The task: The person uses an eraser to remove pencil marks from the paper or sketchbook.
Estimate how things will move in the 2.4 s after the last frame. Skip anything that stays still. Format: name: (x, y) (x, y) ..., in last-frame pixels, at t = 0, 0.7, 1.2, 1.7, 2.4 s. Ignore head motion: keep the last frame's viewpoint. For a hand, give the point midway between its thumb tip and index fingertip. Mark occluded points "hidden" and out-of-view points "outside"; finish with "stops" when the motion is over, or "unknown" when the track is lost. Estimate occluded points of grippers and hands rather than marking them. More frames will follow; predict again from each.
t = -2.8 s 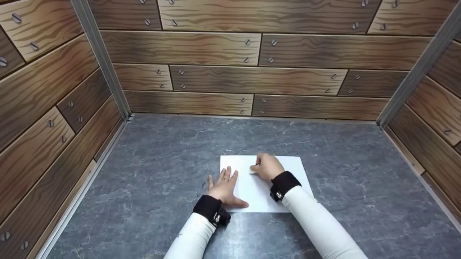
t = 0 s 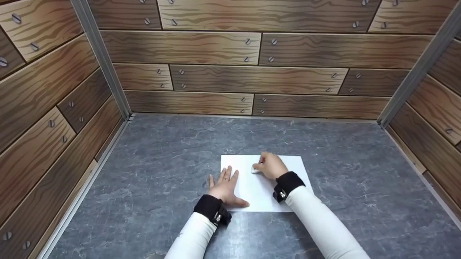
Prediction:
small white eraser: hidden (265, 167) (258, 170) (255, 171) (245, 178)

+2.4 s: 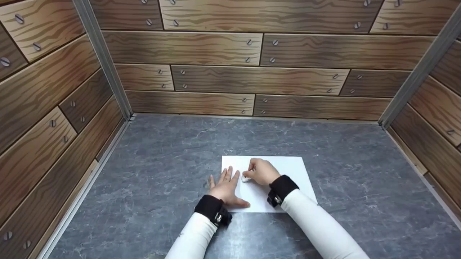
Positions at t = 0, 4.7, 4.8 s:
small white eraser: (246, 179) (251, 190) (259, 188)
right hand: (254, 174) (262, 185) (267, 184)

